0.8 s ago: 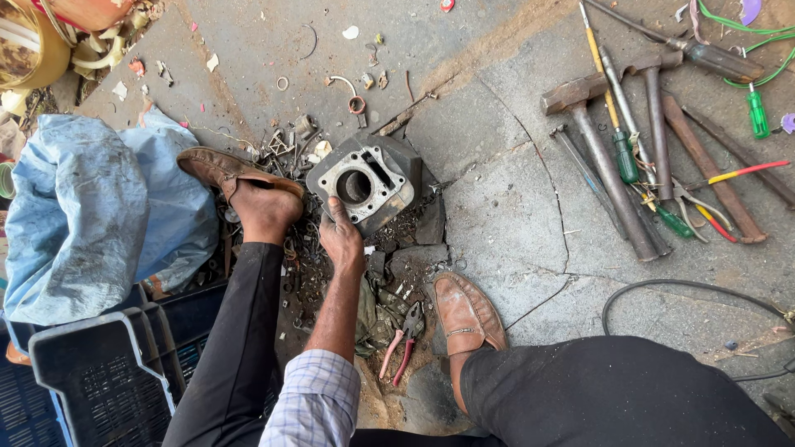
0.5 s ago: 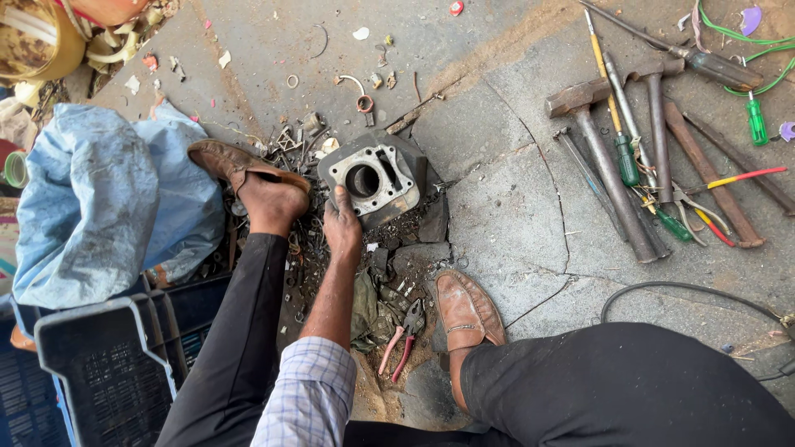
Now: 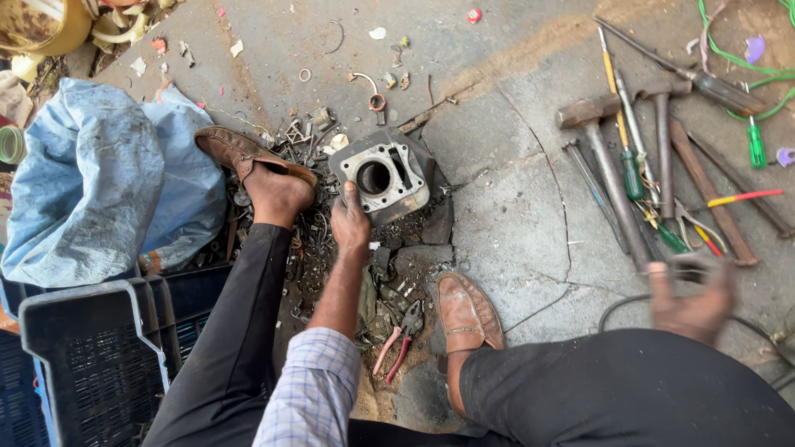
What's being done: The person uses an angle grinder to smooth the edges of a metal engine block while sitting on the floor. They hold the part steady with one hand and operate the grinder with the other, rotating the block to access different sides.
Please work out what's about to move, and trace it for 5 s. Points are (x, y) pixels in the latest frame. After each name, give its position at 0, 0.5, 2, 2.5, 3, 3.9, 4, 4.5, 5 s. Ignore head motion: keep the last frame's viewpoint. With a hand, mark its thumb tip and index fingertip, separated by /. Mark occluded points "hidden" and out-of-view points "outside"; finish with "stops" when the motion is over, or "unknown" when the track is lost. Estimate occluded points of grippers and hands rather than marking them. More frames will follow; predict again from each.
steel chisel with black strap holder: (689, 271) (592, 267) (429, 251) (485, 219) (274, 213) (281, 414) (286, 412) (300, 391) (406, 295)
left hand: (347, 185)/(340, 199) (346, 180)/(339, 200) (446, 257)/(438, 246) (496, 244)/(496, 223) (290, 210)/(303, 201) (320, 425)/(299, 397) (331, 427)/(317, 406) (356, 391)/(341, 371) (424, 315)/(415, 301)
right hand: (657, 269)/(676, 273) (566, 268)/(581, 259) (534, 191)/(558, 181) (477, 226)/(492, 213) (579, 220)/(617, 194) (444, 238)/(443, 206) (424, 245)/(422, 210) (427, 256)/(428, 213) (407, 260)/(411, 211)

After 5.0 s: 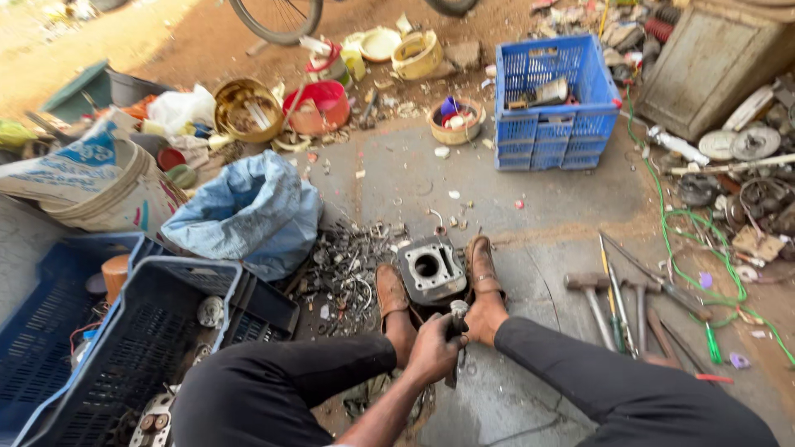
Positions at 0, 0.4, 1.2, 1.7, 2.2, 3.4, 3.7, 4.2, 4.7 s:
steel chisel with black strap holder: (456, 322) (465, 402) (479, 390) (473, 379) (467, 366) (470, 244) (476, 244) (474, 250) (479, 249)
large hammer with steel handle: (598, 310) (598, 310) (598, 310) (598, 310) (598, 310) (598, 310) (598, 310) (606, 319) (602, 272)
left hand: (463, 340)/(459, 330) (467, 422)/(465, 412) (483, 407)/(477, 396) (478, 396)/(471, 386) (472, 381)/(465, 372) (471, 253)/(474, 238) (478, 254)/(478, 232) stops
right hand: (461, 304)/(474, 273) (456, 303)/(474, 269) (456, 305)/(480, 266) (462, 291)/(491, 247) (468, 277)/(485, 238) (506, 224)/(469, 229) (495, 237)/(464, 238) (599, 336)/(624, 336) (602, 288)/(617, 295)

